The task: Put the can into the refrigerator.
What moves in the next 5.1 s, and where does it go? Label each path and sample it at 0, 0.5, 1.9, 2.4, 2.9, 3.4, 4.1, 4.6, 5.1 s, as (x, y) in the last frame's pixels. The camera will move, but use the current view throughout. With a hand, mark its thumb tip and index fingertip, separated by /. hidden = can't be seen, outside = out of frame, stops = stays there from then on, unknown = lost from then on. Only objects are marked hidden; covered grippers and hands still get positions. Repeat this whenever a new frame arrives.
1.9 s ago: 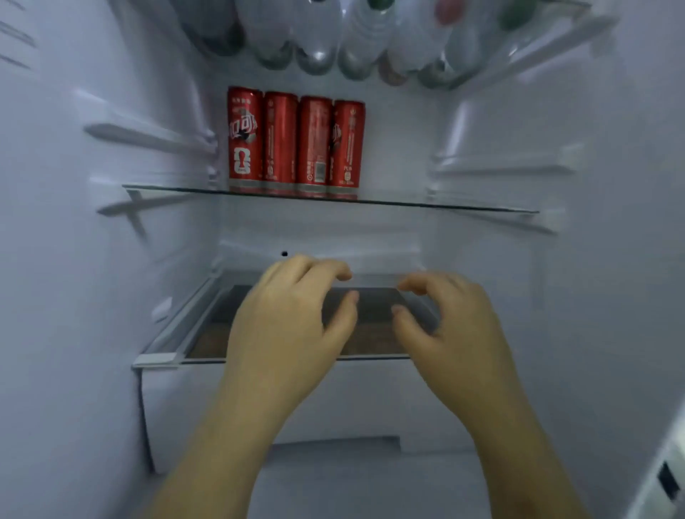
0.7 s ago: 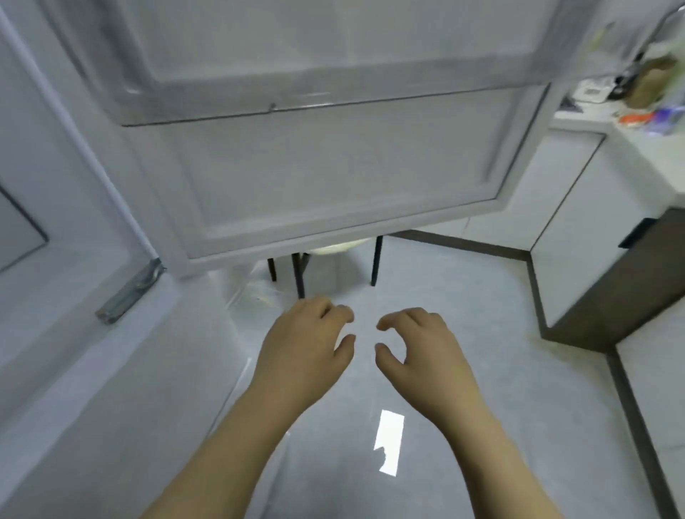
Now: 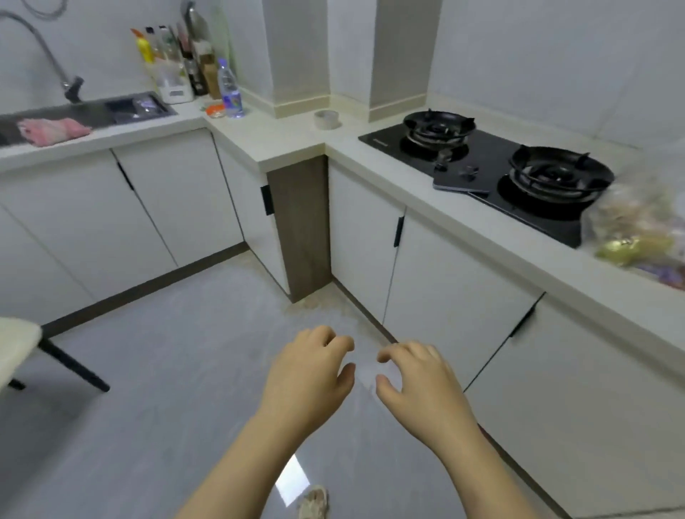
red cola can: hidden outside outside outside outside outside outside (650, 161) (424, 198)
red cola can: hidden outside outside outside outside outside outside outside (484, 177)
left hand: (363, 349)/(362, 327) (492, 253)/(499, 237) outside outside outside outside outside outside (475, 179)/(444, 129)
right hand: (375, 363)/(369, 343) (507, 264)/(508, 251) outside outside outside outside outside outside (483, 180)/(491, 122)

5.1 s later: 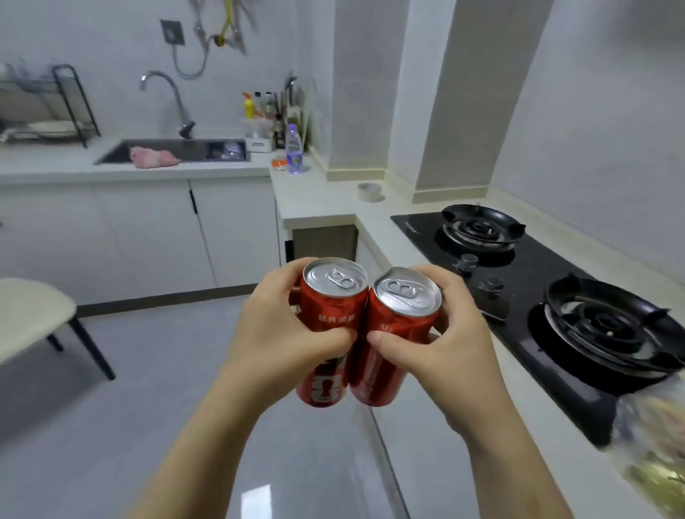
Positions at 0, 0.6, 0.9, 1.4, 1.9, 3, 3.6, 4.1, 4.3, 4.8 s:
red cola can: (329, 332) outside outside hidden hidden hidden hidden hidden hidden hidden
red cola can: (392, 336) outside outside hidden hidden hidden hidden hidden hidden hidden
left hand: (351, 343)/(344, 266) outside outside unknown
right hand: (365, 346)/(395, 276) outside outside unknown

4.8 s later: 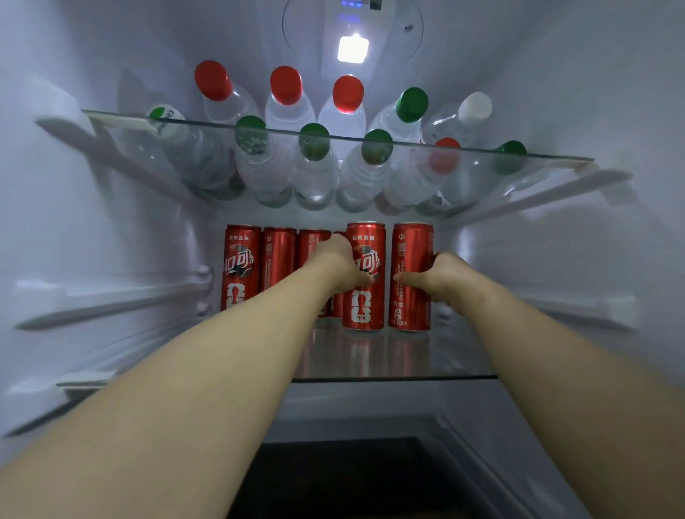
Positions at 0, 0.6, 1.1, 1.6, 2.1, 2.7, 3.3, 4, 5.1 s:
red cola can: (365, 276) (376, 278) (376, 278) (381, 276) (382, 276) (384, 277) (384, 277) (384, 277) hidden
left hand: (378, 278)/(354, 256) (384, 280)/(354, 249) (380, 306)/(379, 292) (381, 319)/(384, 281) (377, 309)/(383, 278) (369, 307)/(367, 301) (436, 375)/(425, 348) unknown
right hand: (389, 278)/(405, 269) (396, 278)/(420, 268) (397, 310)/(401, 305) (401, 314)/(401, 307) (403, 314)/(400, 299) (398, 305)/(398, 294) (443, 401)/(446, 358) unknown

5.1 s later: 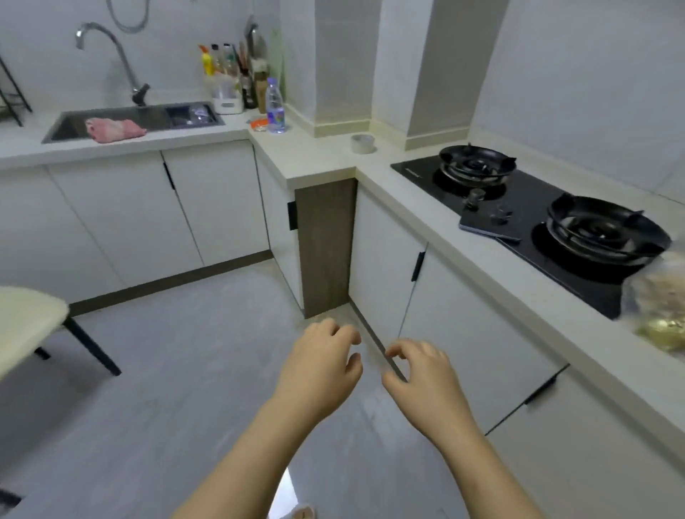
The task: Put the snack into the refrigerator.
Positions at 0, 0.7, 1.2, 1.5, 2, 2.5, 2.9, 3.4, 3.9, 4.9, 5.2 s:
clear plastic bag of snacks: (658, 305) (658, 305) (658, 305) (658, 305) outside outside outside outside outside outside outside
left hand: (364, 338)/(363, 323) (528, 290)/(535, 284) (665, 312)/(674, 308) outside outside outside/(673, 281) (667, 304)/outside outside outside outside (672, 325)/outside
right hand: (386, 358)/(381, 340) (541, 324)/(544, 315) outside outside outside outside outside outside outside outside outside

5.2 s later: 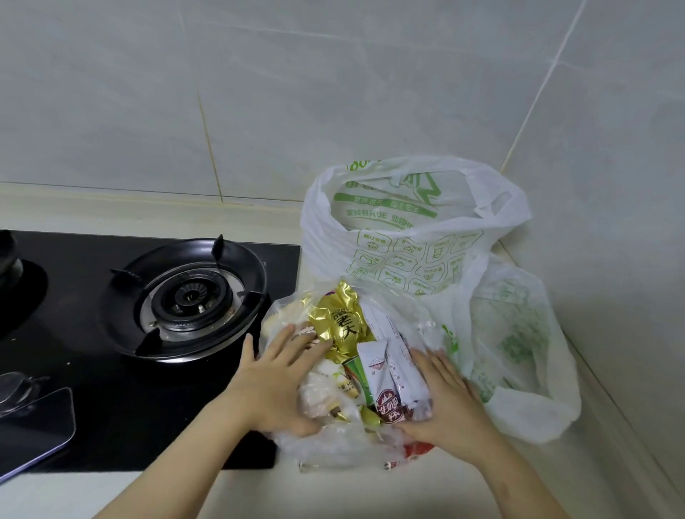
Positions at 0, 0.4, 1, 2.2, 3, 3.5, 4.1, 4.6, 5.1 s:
coconut snack packet: (330, 380) (330, 380) (330, 380) (319, 362) (353, 345) (374, 341) (365, 304) (327, 311) (266, 308)
clear plastic bag of snacks: (353, 377) (349, 381) (349, 381) (349, 390) (350, 396) (353, 387) stops
left hand: (329, 419)/(331, 332) (341, 376)/(352, 365) (305, 422)/(302, 370) (324, 384)/(322, 362) (328, 371)/(325, 348) (330, 332)/(322, 333) (351, 299)/(347, 273) (309, 276)/(312, 290) (240, 260)/(244, 283)
right hand: (388, 421)/(411, 336) (373, 372)/(373, 329) (315, 406)/(335, 344) (340, 377)/(344, 380) (395, 331)/(396, 332) (438, 324)/(433, 329) (400, 309)/(403, 322) (326, 300)/(330, 295) (270, 290)/(273, 287)

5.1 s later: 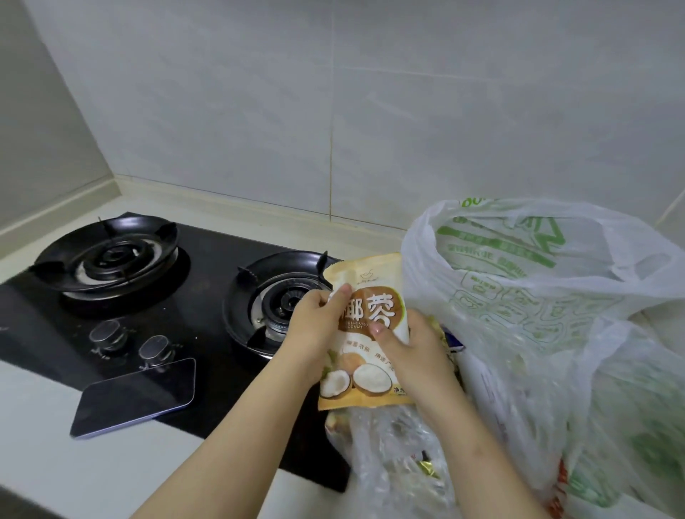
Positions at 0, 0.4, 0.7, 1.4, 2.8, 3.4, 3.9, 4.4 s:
coconut snack packet: (366, 333) (339, 358) (313, 403) outside hidden hidden hidden hidden
left hand: (350, 282)/(348, 303) (303, 304)/(306, 310) (253, 361)/(251, 355) unknown
right hand: (373, 317)/(377, 315) (343, 339)/(345, 334) (315, 384)/(315, 379) outside unknown

